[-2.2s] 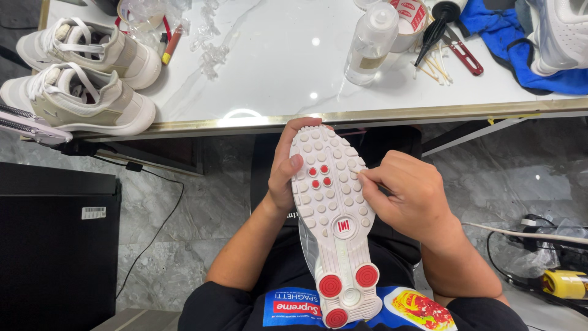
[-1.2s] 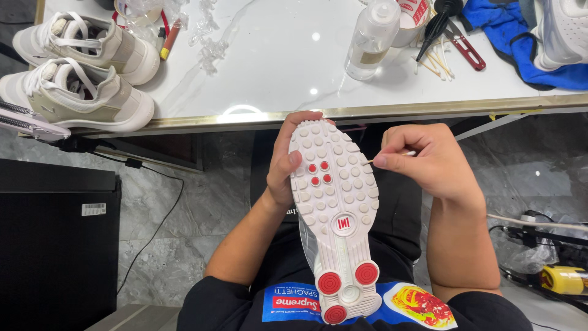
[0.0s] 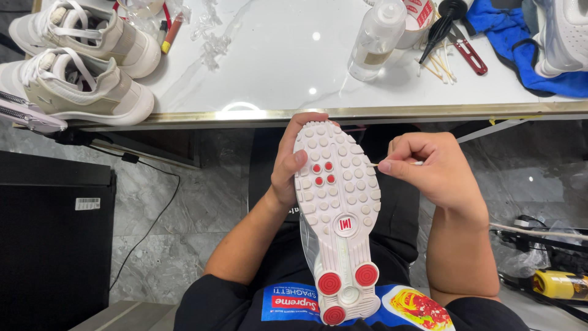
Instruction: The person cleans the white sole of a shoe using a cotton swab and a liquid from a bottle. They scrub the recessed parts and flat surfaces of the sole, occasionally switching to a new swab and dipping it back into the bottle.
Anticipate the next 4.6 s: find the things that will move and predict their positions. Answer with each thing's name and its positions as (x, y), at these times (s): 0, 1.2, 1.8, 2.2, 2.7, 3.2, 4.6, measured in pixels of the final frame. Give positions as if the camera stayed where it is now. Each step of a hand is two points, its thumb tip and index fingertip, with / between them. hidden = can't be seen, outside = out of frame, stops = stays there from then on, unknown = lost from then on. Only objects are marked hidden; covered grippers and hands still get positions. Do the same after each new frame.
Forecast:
right hand: (385, 169)/(396, 171) (380, 170)/(390, 173) (378, 170)/(386, 171) (377, 171)/(384, 173) (378, 171)/(386, 173) (377, 170)/(385, 173) (383, 168)/(392, 170)

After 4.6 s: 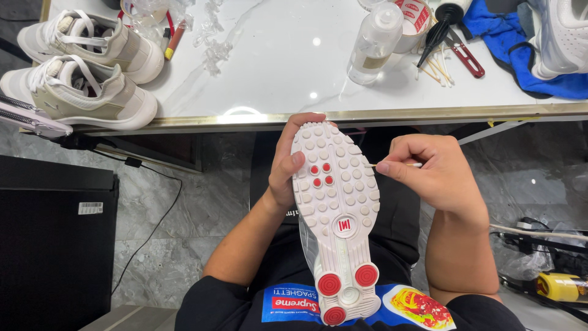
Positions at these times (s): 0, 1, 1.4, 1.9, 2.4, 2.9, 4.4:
wooden cotton swab: (396, 165) (393, 168) (391, 168) (402, 176) (405, 172) (399, 184) (448, 97)
left hand: (299, 158)/(322, 118) (297, 160)/(319, 122) (296, 160)/(319, 121) (293, 161)/(315, 122) (295, 161)/(316, 122) (297, 163)/(318, 122) (286, 161)/(304, 124)
right hand: (382, 169)/(390, 172) (382, 171)/(391, 173) (377, 171)/(384, 173) (394, 177)/(400, 182) (394, 171)/(402, 180) (382, 184)/(385, 186) (464, 78)/(444, 84)

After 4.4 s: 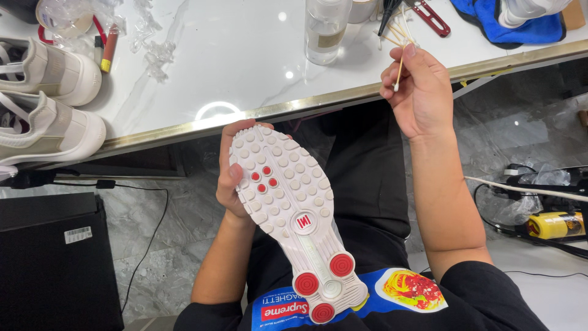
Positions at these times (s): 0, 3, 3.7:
left hand: (237, 168)/(253, 123) (229, 171)/(268, 116) (240, 170)/(264, 118)
right hand: (413, 44)/(395, 54) outside outside

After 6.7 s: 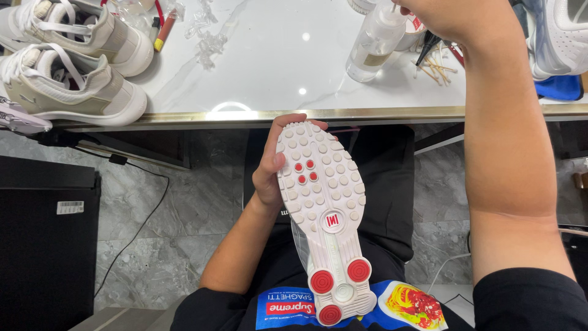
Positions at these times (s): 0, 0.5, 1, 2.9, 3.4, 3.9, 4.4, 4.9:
white sneaker with red sole dots: (328, 218) (328, 218) (329, 218) (327, 215) (329, 215) (328, 214) (326, 210) (326, 205)
wooden cotton swab: hidden hidden (394, 4) hidden hidden hidden hidden (372, 226)

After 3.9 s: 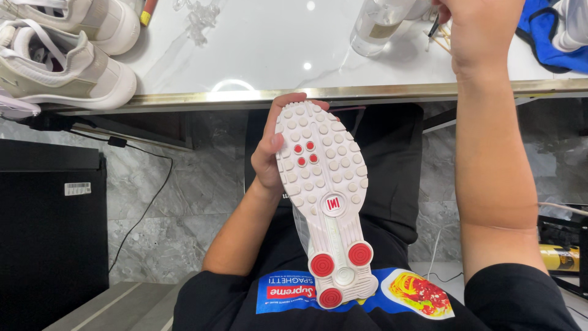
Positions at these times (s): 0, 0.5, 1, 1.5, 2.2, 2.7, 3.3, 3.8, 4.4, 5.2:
wooden cotton swab: hidden hidden (374, 213) (369, 221) (371, 226) (376, 211) (370, 212) (369, 208) (362, 219) (371, 221)
left hand: (278, 139)/(305, 97) (278, 139)/(304, 98) (282, 139)/(304, 103) (285, 141)/(309, 108) (285, 139)/(309, 105) (287, 142)/(308, 107) (283, 140)/(305, 101) (285, 141)/(306, 100) (287, 140)/(307, 101) (290, 147)/(311, 107)
right hand: outside (441, 65)/(432, 57) (371, 214)/(375, 208) (370, 223)/(372, 218) (372, 227)/(374, 222) (373, 210)/(373, 205) (371, 216)/(374, 213) (369, 212)/(372, 209) (366, 225)/(370, 222) (375, 225)/(376, 221)

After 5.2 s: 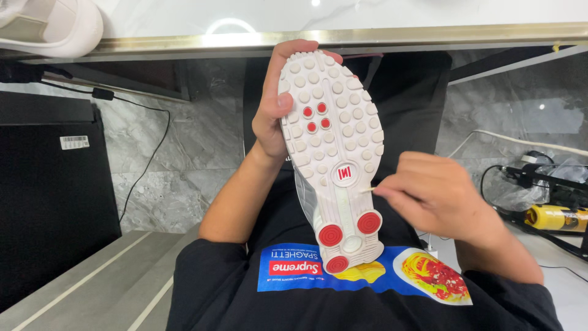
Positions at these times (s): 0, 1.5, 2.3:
wooden cotton swab: (379, 188) (384, 175) (379, 175)
left hand: (286, 102)/(313, 51) (280, 101)/(307, 53) (270, 101)/(298, 58)
right hand: (383, 193)/(385, 189) (386, 177)/(388, 174) (379, 175)/(382, 174)

